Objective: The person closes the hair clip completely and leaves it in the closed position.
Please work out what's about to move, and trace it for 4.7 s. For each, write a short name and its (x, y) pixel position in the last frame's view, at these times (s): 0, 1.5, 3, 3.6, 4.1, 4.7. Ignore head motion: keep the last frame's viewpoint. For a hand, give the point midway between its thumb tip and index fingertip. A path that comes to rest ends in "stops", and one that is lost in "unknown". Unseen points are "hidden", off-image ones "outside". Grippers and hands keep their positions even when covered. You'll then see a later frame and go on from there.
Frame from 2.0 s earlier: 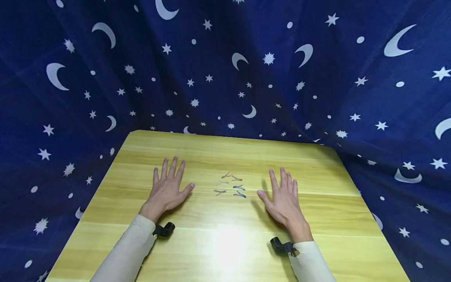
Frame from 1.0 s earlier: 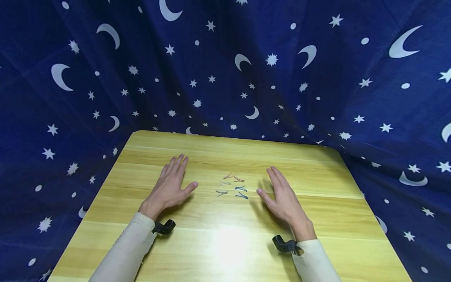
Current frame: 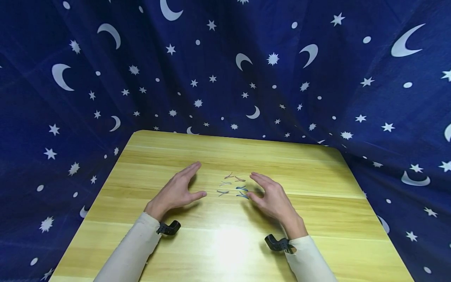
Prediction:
left hand: (207, 180) (218, 191) (223, 194) (222, 196) stops
right hand: (254, 186) (239, 192) (232, 195) (232, 197) stops

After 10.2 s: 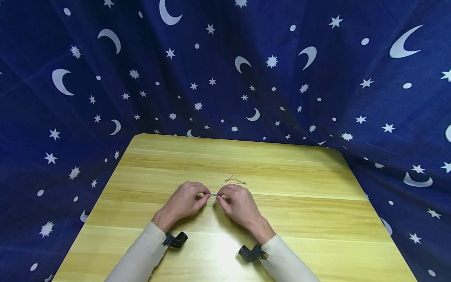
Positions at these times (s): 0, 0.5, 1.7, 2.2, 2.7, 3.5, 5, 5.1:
blue snap hair clip: (214, 195) (207, 195) (200, 202) (200, 202) (200, 201) (200, 202) (201, 206) (201, 206)
left hand: (213, 198) (207, 198) (200, 205) (199, 205) (199, 204) (200, 204) (206, 191) (207, 190)
right hand: (221, 199) (214, 200) (207, 206) (207, 206) (208, 205) (207, 206) (219, 196) (221, 194)

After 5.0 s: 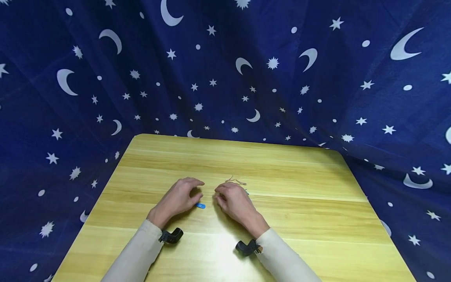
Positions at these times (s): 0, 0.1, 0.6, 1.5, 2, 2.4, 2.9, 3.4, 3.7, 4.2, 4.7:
left hand: (207, 192) (208, 191) (214, 189) (225, 189) (228, 188) (230, 188) (230, 189) stops
right hand: (220, 197) (222, 195) (231, 189) (239, 188) (238, 187) (238, 186) (237, 187) stops

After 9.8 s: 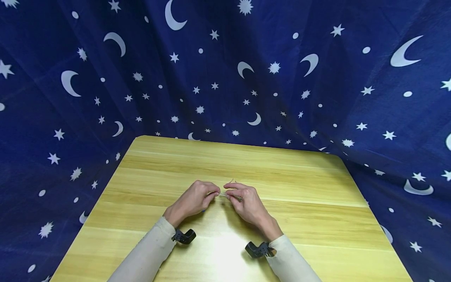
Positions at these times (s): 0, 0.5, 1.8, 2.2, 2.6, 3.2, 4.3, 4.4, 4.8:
pale yellow snap hair clip: (223, 194) (223, 195) (222, 195) (221, 194) (220, 194) (217, 193) (205, 192) (203, 192) (201, 196)
left hand: (223, 196) (223, 197) (223, 196) (222, 196) (221, 195) (218, 194) (206, 192) (205, 193) (202, 196)
right hand: (230, 198) (230, 198) (229, 197) (228, 198) (228, 197) (224, 196) (212, 195) (211, 195) (209, 199)

